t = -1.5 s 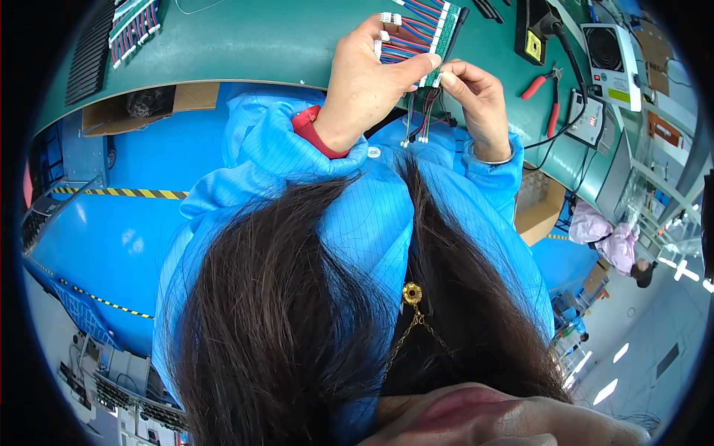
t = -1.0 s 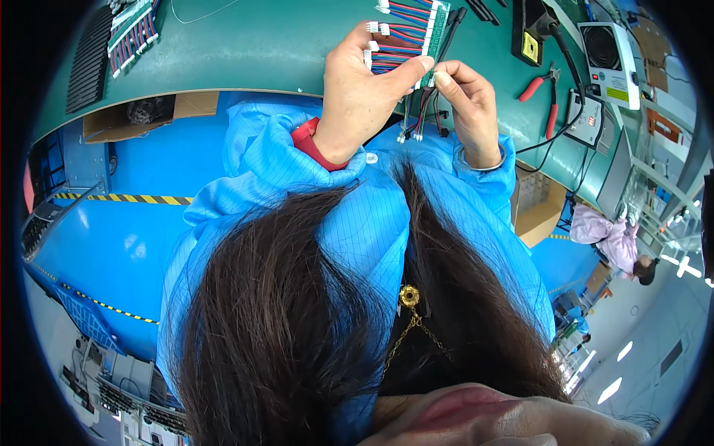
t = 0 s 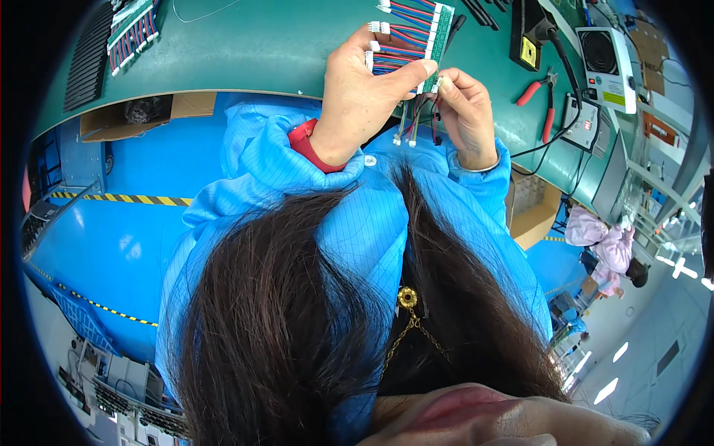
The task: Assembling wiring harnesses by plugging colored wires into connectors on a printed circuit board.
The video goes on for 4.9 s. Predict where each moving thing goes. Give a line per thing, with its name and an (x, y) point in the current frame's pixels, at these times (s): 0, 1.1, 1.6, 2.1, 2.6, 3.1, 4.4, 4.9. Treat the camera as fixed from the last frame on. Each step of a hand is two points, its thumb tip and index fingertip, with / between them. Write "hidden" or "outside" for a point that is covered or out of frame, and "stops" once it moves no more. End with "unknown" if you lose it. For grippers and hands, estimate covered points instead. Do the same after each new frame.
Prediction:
green circuit board with colored wires: (424, 39) (423, 38) (426, 40) (425, 43) (399, 40) (357, 19) (304, 14) (300, 15)
black cable with colored leads: (427, 103) (424, 102) (425, 103) (427, 105) (425, 97) (409, 65) (382, 66) (382, 66)
left hand: (427, 72)/(414, 43) (422, 68)/(412, 41) (425, 71)/(414, 42) (425, 73)/(416, 49) (405, 62)/(395, 43) (368, 40)/(352, 27) (313, 26)/(300, 21) (313, 26)/(299, 21)
right hand: (440, 81)/(431, 82) (441, 82)/(430, 82) (439, 82)/(431, 81) (431, 83)/(424, 82) (421, 81)/(413, 83) (384, 61)/(382, 74) outside outside

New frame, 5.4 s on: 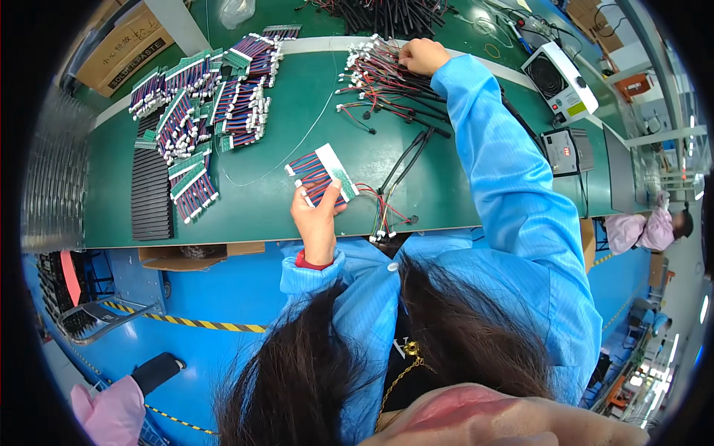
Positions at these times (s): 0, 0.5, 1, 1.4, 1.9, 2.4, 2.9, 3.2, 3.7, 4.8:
green circuit board with colored wires: (324, 176) (324, 179) (325, 175) (330, 185) (336, 185) (332, 188) (347, 186) (367, 188) (382, 189) (386, 187)
black cable with colored leads: (388, 192) (388, 192) (388, 192) (388, 192) (388, 192) (388, 192) (388, 192) (388, 192) (421, 219) (420, 222)
black cable with colored leads: (399, 58) (425, 38) (527, 136) (455, 186) (449, 180) (446, 180) (451, 184) (437, 205) (428, 208) (426, 209)
left hand: (334, 183)/(323, 178) (337, 185)/(326, 182) (333, 185)/(325, 180) (339, 192)/(332, 186) (345, 191)/(337, 186) (339, 193)/(331, 189) (356, 194)/(346, 189) (377, 195)/(368, 188) (394, 198)/(388, 188) (397, 198)/(390, 188)
right hand: (405, 61)/(409, 61) (415, 26)/(409, 31) (526, 139)/(523, 131) (468, 188)/(467, 179) (435, 167)/(434, 162) (431, 169)/(427, 162) (437, 168)/(434, 159) (426, 187)/(420, 188) (413, 200)/(411, 204) (413, 199)/(411, 201)

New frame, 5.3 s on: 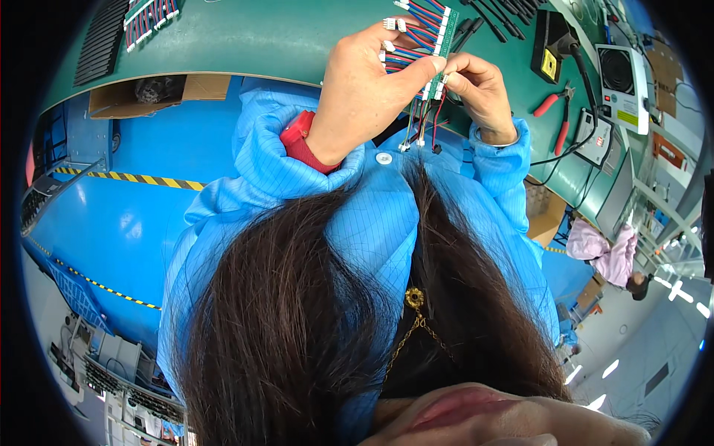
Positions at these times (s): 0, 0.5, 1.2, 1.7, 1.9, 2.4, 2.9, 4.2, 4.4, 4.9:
green circuit board with colored wires: (428, 42) (428, 41) (433, 45) (433, 44) (433, 45) (419, 39) (400, 30) (340, 22) stops
black cable with colored leads: (427, 111) (426, 113) (425, 115) (424, 115) (423, 115) (429, 104) (430, 95) (436, 57) stops
black cable with colored leads: (451, 98) (451, 99) (451, 99) (452, 101) (449, 101) (442, 101) (439, 89) (422, 92) stops
left hand: (435, 67)/(431, 49) (437, 66)/(432, 48) (437, 66)/(437, 53) (442, 67)/(441, 53) (442, 70)/(440, 52) (422, 64)/(418, 45) (408, 46)/(402, 31) (350, 35)/(341, 27) stops
right hand: (443, 79)/(438, 76) (445, 78)/(440, 76) (446, 81)/(442, 81) (446, 80)/(440, 79) (443, 79)/(437, 79) (428, 78)/(426, 82) (421, 81)/(421, 85) outside outside outside

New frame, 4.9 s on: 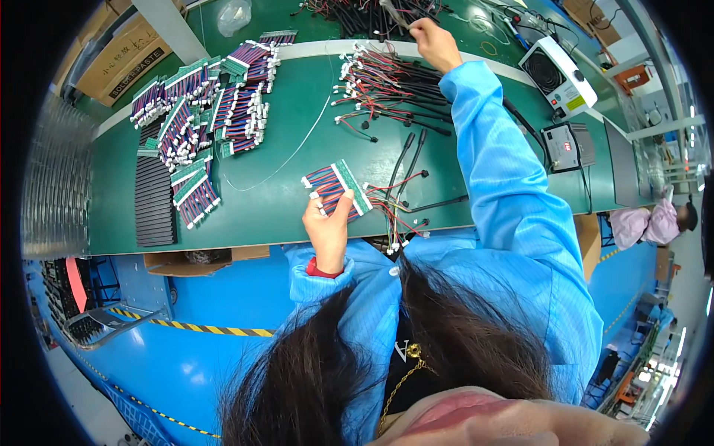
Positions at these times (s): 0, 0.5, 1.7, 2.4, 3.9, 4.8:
black cable with colored leads: (411, 28) (485, 110) (457, 168) (454, 163) (463, 189) (432, 210)
left hand: (349, 192)/(341, 188) (346, 192)/(339, 189) (345, 194)/(335, 190) (346, 193)/(337, 189) (446, 225)/(442, 221) (343, 204)/(316, 185)
right hand: (411, 39)/(412, 39) (482, 111)/(472, 100) (436, 153)/(435, 147) (428, 152)/(430, 152) (455, 215)/(457, 216) (429, 207)/(426, 207)

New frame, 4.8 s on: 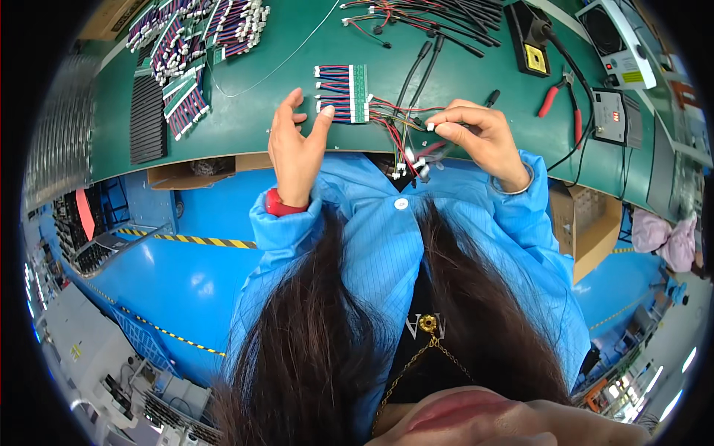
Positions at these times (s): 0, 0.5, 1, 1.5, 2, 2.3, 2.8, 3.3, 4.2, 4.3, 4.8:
green circuit board with colored wires: (344, 94) (377, 99) (400, 125) (393, 121) (371, 97) (375, 95) (390, 102) (402, 99) (412, 98) stops
black cable with colored leads: (411, 103) (411, 103) (436, 133) (435, 131) (419, 117) (423, 120) (428, 152) stops
black cable with colored leads: (444, 134) (442, 108) (447, 111) (452, 106) (526, 74) (450, 123) (448, 131) (453, 134) (453, 131) stops
left hand: (337, 112)/(309, 90) (365, 95)/(336, 74) (388, 121)/(384, 113) (410, 138)/(395, 110) (387, 100)/(371, 84) (392, 100)/(377, 83) (405, 107)/(392, 88) (414, 106)/(402, 81) stops
right hand: (441, 130)/(437, 129) (427, 81)/(419, 84) (439, 79)/(429, 80) (449, 73)/(440, 71) (554, 78)/(550, 67) (440, 126)/(435, 123) (433, 119)/(429, 118) (437, 116)/(432, 116) (441, 115)/(437, 119) (441, 115)/(437, 119) (438, 113)/(435, 113)

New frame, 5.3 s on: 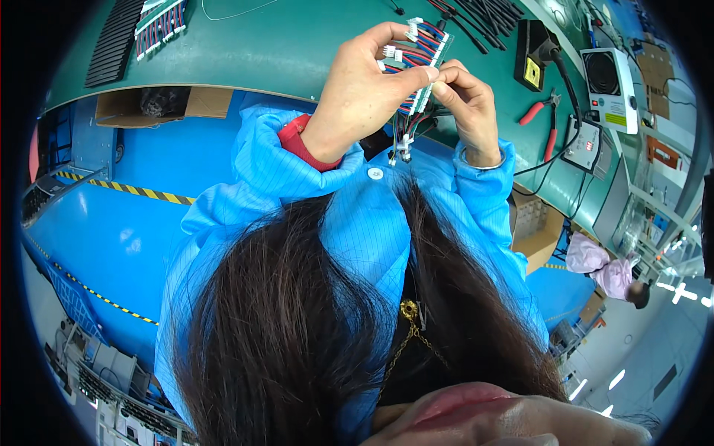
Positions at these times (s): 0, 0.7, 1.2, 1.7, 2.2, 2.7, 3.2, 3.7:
green circuit board with colored wires: (424, 58) (358, 47) (339, 43) (339, 42) (338, 42) (344, 43) (341, 42) (364, 19)
black cable with colored leads: (409, 123) (412, 74) stops
black cable with colored leads: (435, 106) (418, 91) stops
black cable with colored leads: hidden (443, 6) (440, 5) outside (439, 14) (452, 18) stops
black cable with colored leads: hidden hidden hidden hidden hidden outside (486, 51) (504, 82)
left hand: (429, 78)/(422, 44) (372, 58)/(362, 41) (351, 51)/(339, 36) (354, 47)/(343, 32) (352, 48)/(341, 34) (350, 54)/(339, 38) (349, 54)/(337, 37) (373, 31)/(367, 16)
right hand: (431, 88)/(428, 88) (411, 56)/(411, 55) (466, 22)/(467, 21) (496, 25)/(480, 15) (485, 26)/(482, 20) outside (540, 80)/(539, 74) (514, 110)/(515, 105)

